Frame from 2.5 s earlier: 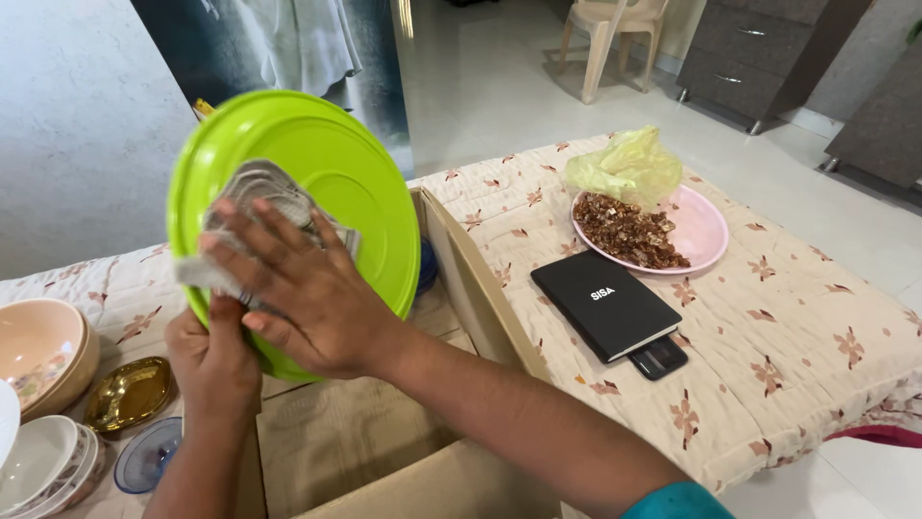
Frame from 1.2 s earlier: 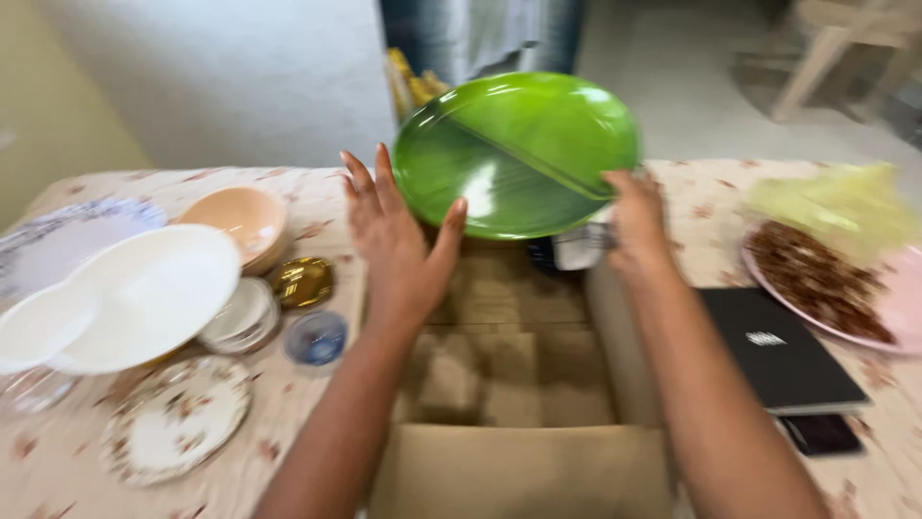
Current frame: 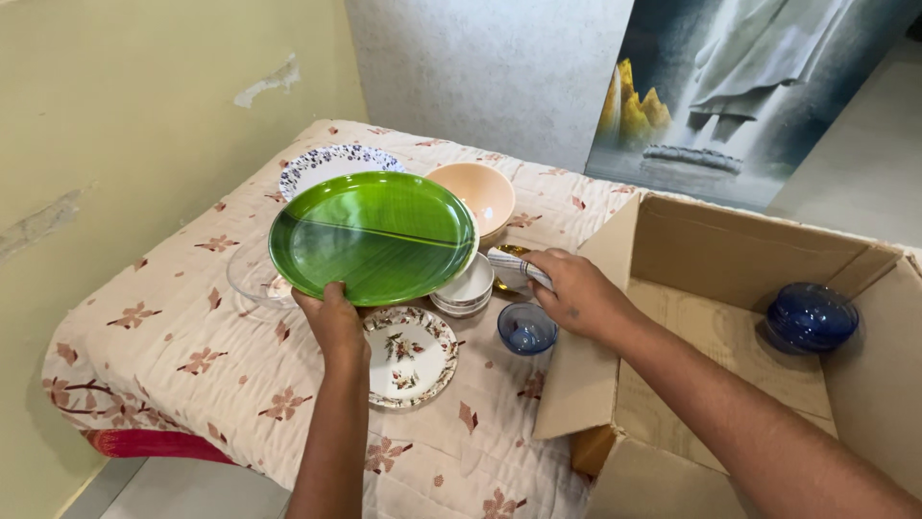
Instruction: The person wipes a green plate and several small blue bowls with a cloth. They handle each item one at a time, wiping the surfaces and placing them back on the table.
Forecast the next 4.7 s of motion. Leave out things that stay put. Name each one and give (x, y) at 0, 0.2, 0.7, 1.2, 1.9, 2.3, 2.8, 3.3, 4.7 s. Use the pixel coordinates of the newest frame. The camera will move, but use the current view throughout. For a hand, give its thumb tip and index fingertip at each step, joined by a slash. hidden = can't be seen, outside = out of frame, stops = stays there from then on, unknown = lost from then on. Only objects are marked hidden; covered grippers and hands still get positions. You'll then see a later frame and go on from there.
white checked cloth: (516, 268) (513, 265) (508, 266) (599, 230) (832, 420) (833, 411) (832, 412) (831, 418) (847, 255)
left hand: (338, 282)/(307, 267) (339, 281)/(311, 266) (334, 278)/(312, 273) (302, 293)/(256, 291) (812, 359)/(814, 336) (786, 343)/(780, 340) (804, 342)/(796, 334) (811, 324)/(801, 322) (803, 271)/(826, 259)
right hand: (533, 284)/(520, 260) (531, 282)/(521, 258) (530, 287)/(518, 260) (610, 245)/(610, 212) (860, 451)/(829, 411) (872, 451)/(849, 425) (868, 453)/(848, 428) (869, 456)/(851, 427) (843, 279)/(858, 242)

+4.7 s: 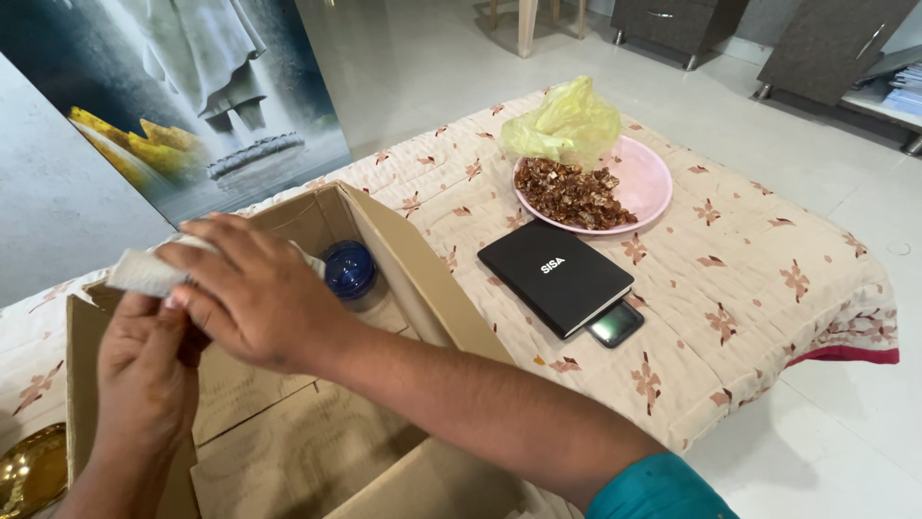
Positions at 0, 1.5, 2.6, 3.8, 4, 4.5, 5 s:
white checked cloth: (161, 271) (233, 248) (193, 309) (147, 270) (233, 253) (302, 279) (176, 250)
small blue bowl: hidden (256, 306) (190, 330) (258, 283) (269, 276) (252, 275) (229, 308)
left hand: (175, 298)/(189, 268) (290, 339)/(216, 262) (141, 290)/(199, 280) (182, 310)/(185, 283) (264, 324)/(260, 310) (278, 336)/(244, 296) (274, 333)/(207, 268)
right hand: (175, 297)/(168, 247) (248, 239)/(262, 218) (180, 396)/(189, 330) (179, 313)/(163, 262) (267, 223)/(239, 225) (253, 270)/(252, 259) (222, 284)/(220, 225)

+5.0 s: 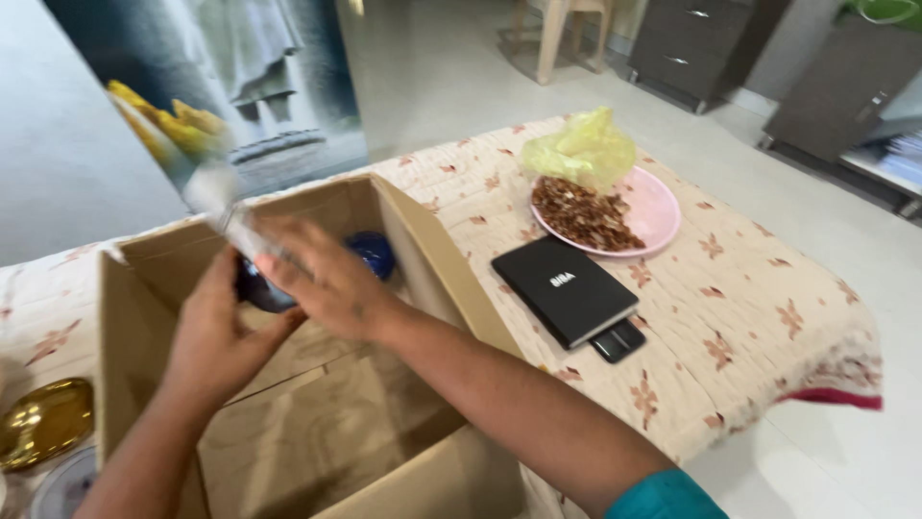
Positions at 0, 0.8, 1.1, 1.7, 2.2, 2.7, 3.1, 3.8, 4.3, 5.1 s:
white checked cloth: (233, 219) (239, 244) (238, 275) (309, 244) (341, 231) (232, 264) (283, 229) (286, 213) (250, 239) (300, 219)
small blue bowl: (264, 281) (228, 272) (226, 292) (295, 293) (326, 310) (315, 283) (305, 258) (281, 261) (273, 301) (300, 270)
left hand: (303, 309)/(251, 242) (272, 298)/(211, 223) (212, 270)/(242, 246) (247, 266)/(274, 288) (304, 296)/(311, 311) (275, 293)/(272, 267) (314, 315)/(314, 294) (294, 318)/(307, 306) (272, 282)/(282, 266) (313, 320)/(304, 290)
right hand: (272, 254)/(270, 203) (263, 289)/(239, 268) (242, 328)/(221, 297) (279, 253)/(283, 262) (333, 202)/(339, 219) (264, 276)/(248, 231) (340, 197)/(299, 227) (293, 237)/(304, 226) (284, 251)/(274, 224) (312, 251)/(310, 223)

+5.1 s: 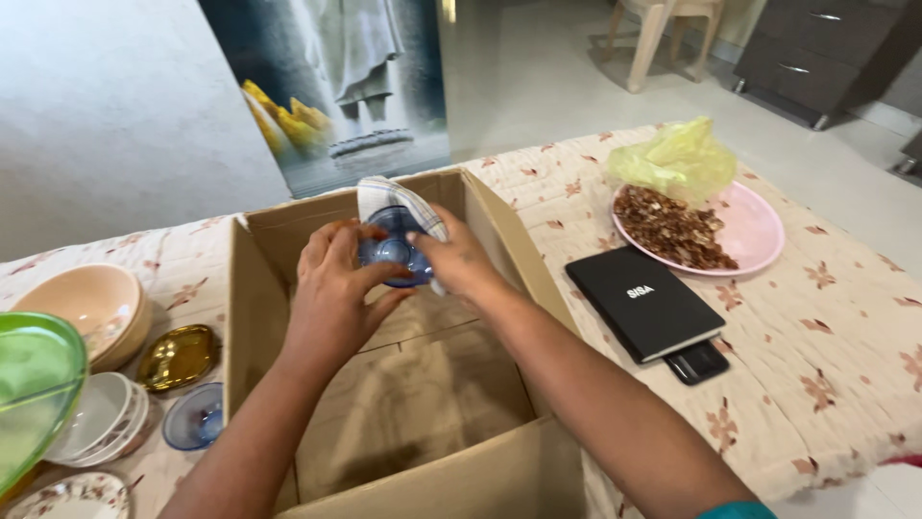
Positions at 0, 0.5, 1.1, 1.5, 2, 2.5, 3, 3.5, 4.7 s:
white checked cloth: (399, 202) (391, 198) (374, 251) (427, 220) (432, 182) (392, 213) (409, 176) (491, 137) (520, 129)
small blue bowl: (396, 247) (380, 254) (358, 256) (399, 261) (387, 262) (398, 258) (404, 209) (499, 159) (491, 149)
left hand: (405, 292)/(402, 263) (403, 296)/(351, 206) (386, 293)/(348, 196) (390, 284)/(375, 243) (377, 265)/(381, 266) (398, 288)/(398, 275) (410, 258)/(399, 242) (501, 190)/(506, 180) (498, 185)/(501, 181)
right hand: (406, 231)/(406, 207) (394, 217)/(406, 199) (359, 282)/(361, 254) (398, 214)/(395, 229) (445, 194)/(433, 177) (399, 216)/(385, 209) (426, 171)/(403, 163) (534, 154)/(507, 153) (527, 145)/(514, 147)

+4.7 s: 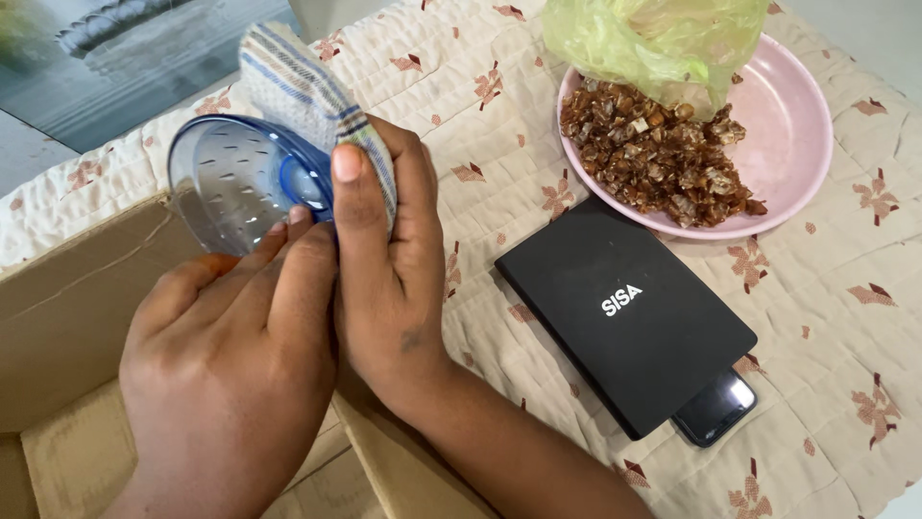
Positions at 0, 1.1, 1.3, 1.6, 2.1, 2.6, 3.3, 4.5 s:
white checked cloth: (314, 104) (298, 226) (303, 204) (269, 261) (274, 276) (90, 382) (186, 447) outside
small blue bowl: (248, 185) (295, 206) (300, 185) (240, 279) outside hidden hidden hidden
left hand: (309, 268)/(313, 252) (394, 440)/(416, 370) (389, 495)/(410, 424) outside/(402, 460) (250, 518)/(63, 333) (158, 508)/outside (193, 501)/outside unknown
right hand: (348, 166)/(323, 151) (335, 186)/(331, 147) (347, 174)/(344, 132) (281, 230)/(279, 175) (221, 342)/(233, 303) (185, 508)/(120, 382) (208, 508)/(95, 410) outside

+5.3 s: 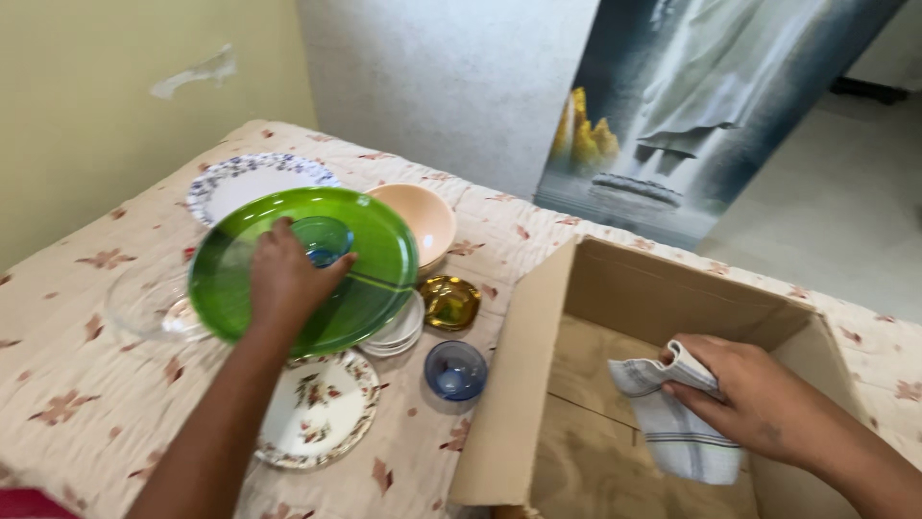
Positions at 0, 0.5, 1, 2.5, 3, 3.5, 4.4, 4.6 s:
white checked cloth: (680, 411) (780, 421) (862, 383) (870, 411) (897, 341) (771, 222) (808, 232) (760, 242)
small blue bowl: (317, 242) (387, 246) hidden hidden hidden hidden hidden hidden
small blue bowl: (726, 363) (726, 363) hidden (801, 370) (786, 333) (770, 260) (787, 282) (775, 264)
left hand: (350, 262)/(282, 222) (730, 405)/(719, 309) (901, 361)/(907, 357) (762, 363)/(758, 365) (760, 315)/(765, 327) (755, 271)/(771, 263) (764, 287)/(780, 278) (753, 308)/(770, 288)
right hand: (661, 391)/(662, 363) (771, 415)/(780, 390) outside (907, 407)/(876, 378) (917, 343)/(921, 304) (788, 231)/(766, 214) (828, 253)/(796, 227) (793, 251)/(774, 233)

